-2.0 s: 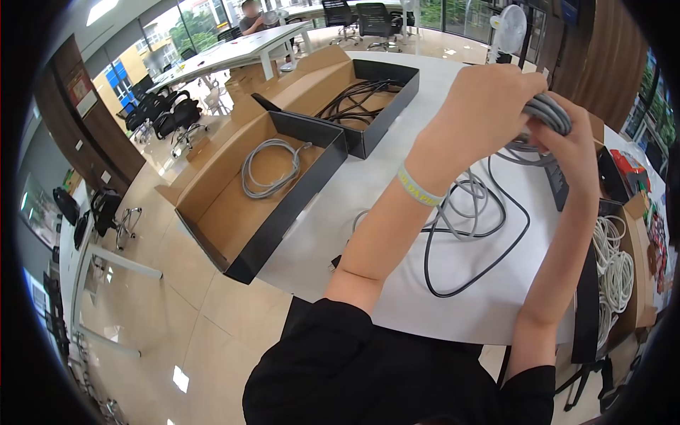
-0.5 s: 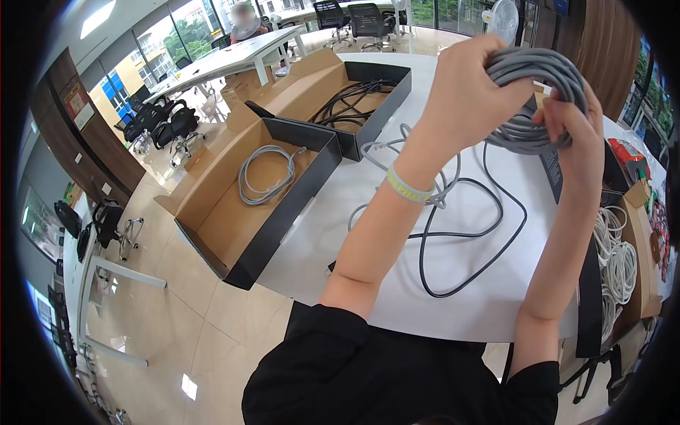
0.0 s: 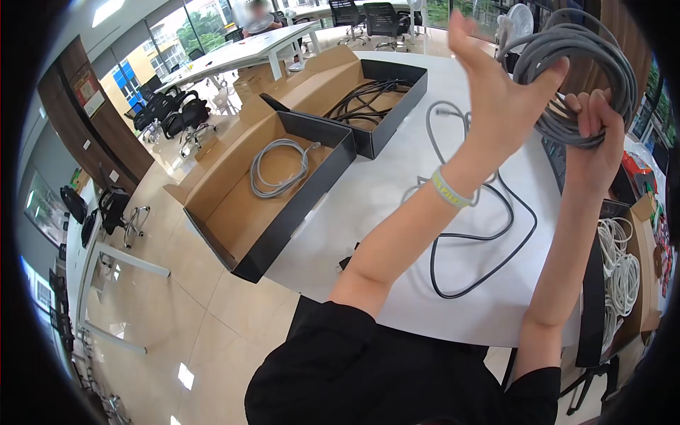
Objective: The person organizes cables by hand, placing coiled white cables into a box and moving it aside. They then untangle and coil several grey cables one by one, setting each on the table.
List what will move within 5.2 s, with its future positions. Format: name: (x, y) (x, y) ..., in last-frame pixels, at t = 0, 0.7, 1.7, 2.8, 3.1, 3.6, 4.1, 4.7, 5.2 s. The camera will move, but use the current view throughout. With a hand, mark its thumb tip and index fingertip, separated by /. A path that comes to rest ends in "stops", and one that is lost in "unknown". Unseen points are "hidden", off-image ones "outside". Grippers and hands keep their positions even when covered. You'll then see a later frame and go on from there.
long grey coiled cable: (574, 83) (540, 118) (595, 103) (618, 110) (594, 95) (577, 100) (595, 152) (549, 152) (578, 137)
left hand: (557, 62)/(467, 9) (527, 110)/(519, 83) (590, 118)/(574, 92) (306, 44)/(305, 32) outside (581, 169)/(587, 99) (568, 138)/(564, 107) (574, 156)/(541, 120) (488, 53)/(447, 13)
right hand: (601, 101)/(600, 102) (575, 153)/(586, 67) (619, 109)/(616, 100) (619, 126)/(613, 101) (590, 125)/(595, 123) (570, 129)/(577, 124) (609, 167)/(599, 147) (563, 125)/(567, 85) (595, 130)/(590, 109)

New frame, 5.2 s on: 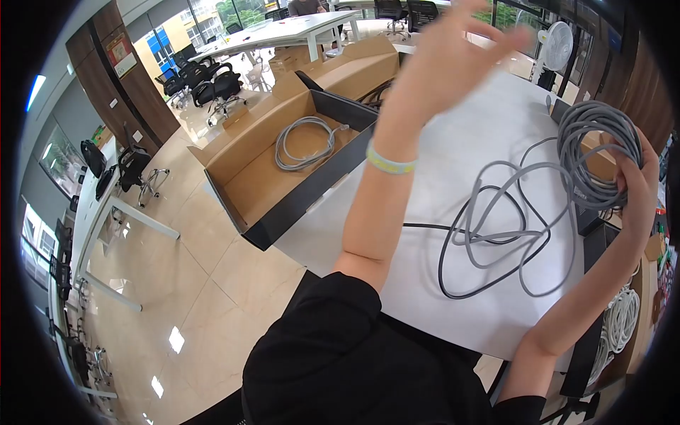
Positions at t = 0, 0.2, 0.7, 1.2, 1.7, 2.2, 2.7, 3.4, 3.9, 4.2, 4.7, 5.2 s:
long grey coiled cable: (599, 154) (607, 145) (649, 149) hidden (660, 148) (599, 113) (582, 130) (544, 79) (562, 144) (578, 144) (581, 151) (578, 136)
left hand: (519, 54)/(485, 14) (588, 191)/(573, 110) (532, 109)/(521, 119) (414, 66)/(414, 68) (500, 56)/(485, 49) (604, 123)/(546, 49) (562, 56)/(579, 66) (563, 55)/(551, 46) (549, 130)/(540, 118) (558, 136)/(550, 125) (587, 139)/(582, 90) (602, 98)/(582, 78)
right hand: (616, 149)/(614, 128) (622, 140)/(621, 122) (664, 161)/(664, 147) unknown

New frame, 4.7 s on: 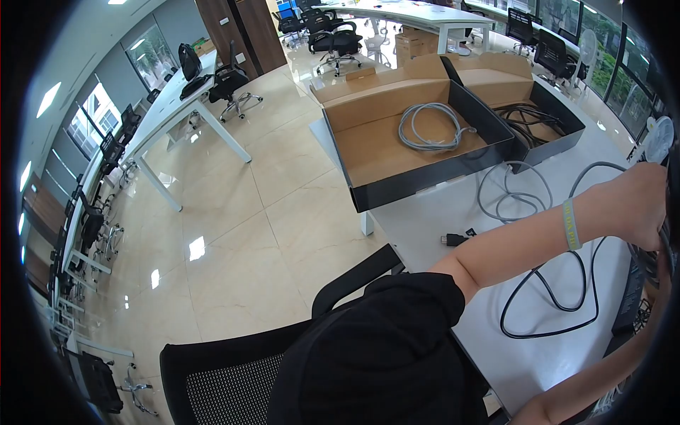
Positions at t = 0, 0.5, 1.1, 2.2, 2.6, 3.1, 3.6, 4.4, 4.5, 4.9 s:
long grey coiled cable: (657, 253) (661, 239) (650, 225) (665, 195) (658, 193) (633, 220) (649, 235) (654, 232) (644, 225) (645, 229)

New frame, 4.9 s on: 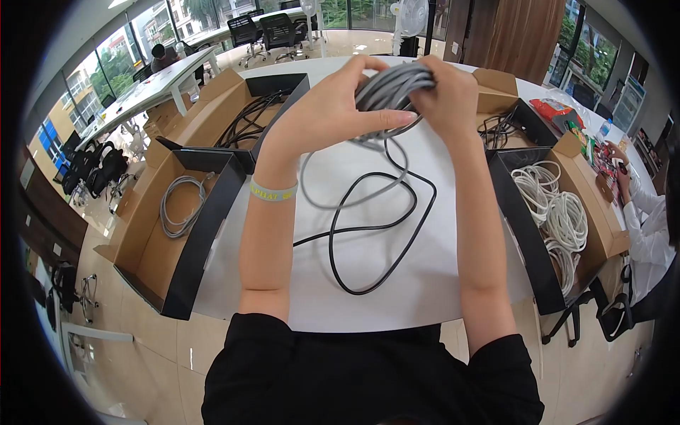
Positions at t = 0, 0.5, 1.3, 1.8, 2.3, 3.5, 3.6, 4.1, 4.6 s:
long grey coiled cable: (391, 98) (400, 92) (462, 69) (489, 57) (428, 87) (453, 100) (455, 91) (439, 73) (374, 57)
left hand: (404, 121)/(385, 91) (393, 97)/(398, 82) (370, 105)/(362, 77) (296, 49)/(303, 69) (324, 102)/(335, 118) (285, 60)/(283, 62) (313, 75)/(304, 74) (409, 129)/(390, 54) (357, 41)/(360, 40)
right hand: (409, 82)/(419, 71) (413, 69)/(425, 70) (486, 57)/(482, 47) (514, 53)/(514, 54) (446, 71)/(445, 70) (464, 87)/(464, 73) (468, 78)/(468, 65) (466, 68)/(457, 40) (417, 49)/(420, 33)

